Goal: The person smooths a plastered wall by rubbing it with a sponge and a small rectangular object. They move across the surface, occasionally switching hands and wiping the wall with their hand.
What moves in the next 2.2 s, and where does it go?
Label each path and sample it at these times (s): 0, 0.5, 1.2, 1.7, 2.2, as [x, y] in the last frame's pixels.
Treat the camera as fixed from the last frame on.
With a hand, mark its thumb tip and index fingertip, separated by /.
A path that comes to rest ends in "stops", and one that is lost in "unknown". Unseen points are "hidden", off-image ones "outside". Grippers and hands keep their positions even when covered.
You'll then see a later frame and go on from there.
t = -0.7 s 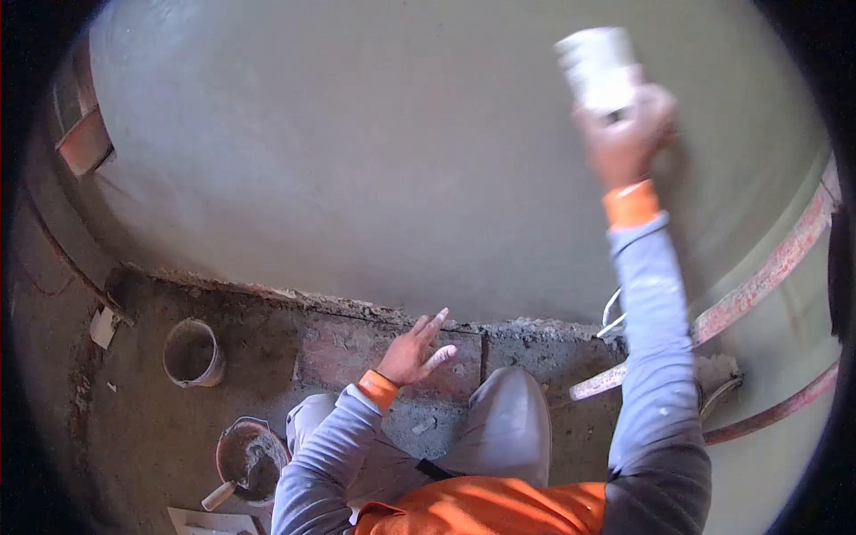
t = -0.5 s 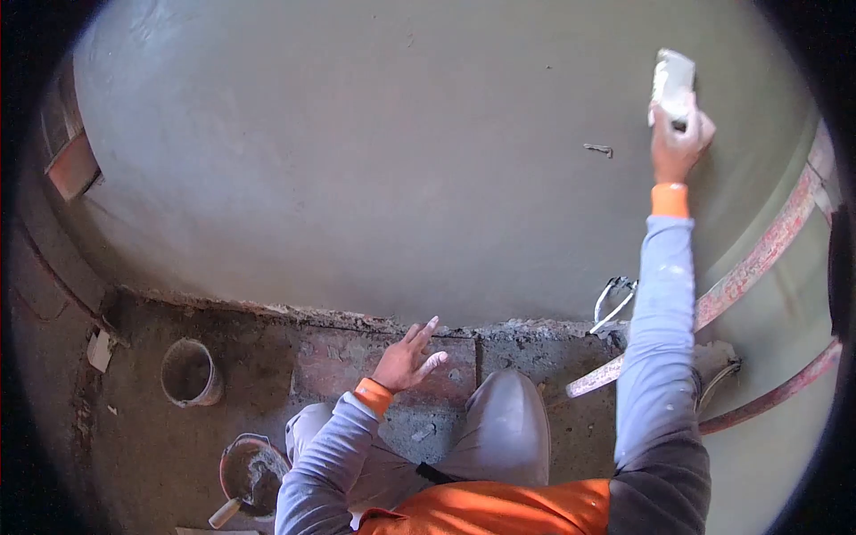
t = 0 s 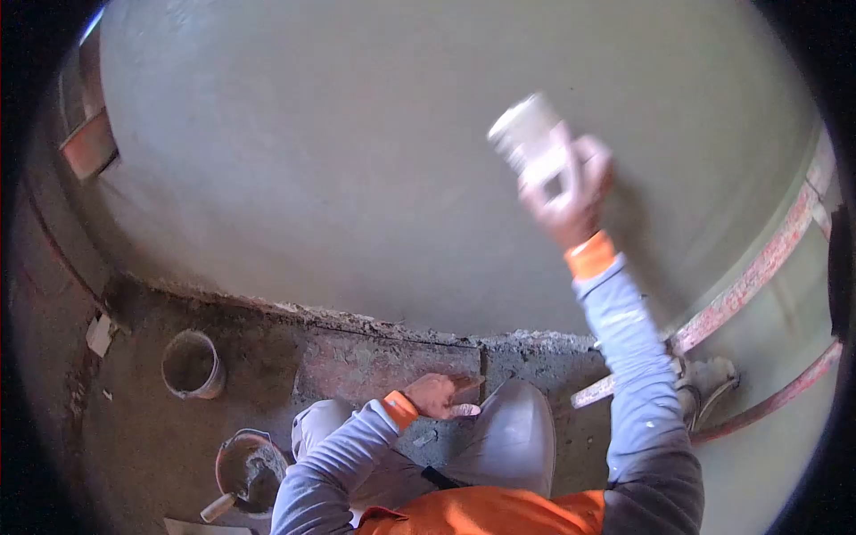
small white rectangular smoothing tool: [532, 139] [330, 233] [346, 265] [370, 223] [308, 174]
left hand: [476, 412]/[475, 377] [472, 406]/[472, 368] [457, 395]/[458, 357] [456, 399]/[456, 366] [459, 408]/[461, 372]
right hand: [529, 182]/[553, 137] [357, 235]/[347, 209] [363, 256]/[348, 237] [398, 235]/[388, 210] [333, 200]/[309, 160]

